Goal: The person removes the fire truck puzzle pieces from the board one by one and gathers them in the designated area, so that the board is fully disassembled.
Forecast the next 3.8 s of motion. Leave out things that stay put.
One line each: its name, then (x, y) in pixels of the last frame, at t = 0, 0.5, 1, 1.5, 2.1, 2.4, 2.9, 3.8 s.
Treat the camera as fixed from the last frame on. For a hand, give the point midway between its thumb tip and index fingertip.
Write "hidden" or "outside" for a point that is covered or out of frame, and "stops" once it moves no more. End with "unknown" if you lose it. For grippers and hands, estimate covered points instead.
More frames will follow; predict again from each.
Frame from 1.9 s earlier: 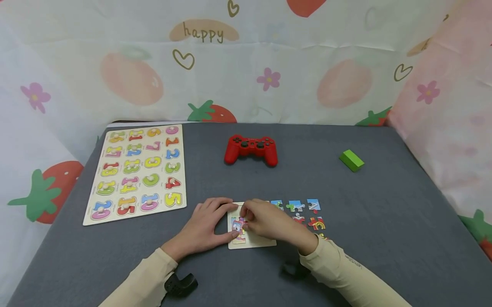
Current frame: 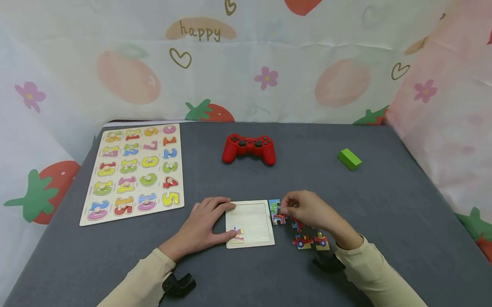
red and tan corner jigsaw piece: (238, 237) (238, 237) (238, 237) (238, 237) (238, 237) (237, 237) (236, 237) (272, 221)
right hand: (277, 208) (278, 215) (276, 219) (264, 219) (235, 230) (235, 230) (234, 230) (269, 214)

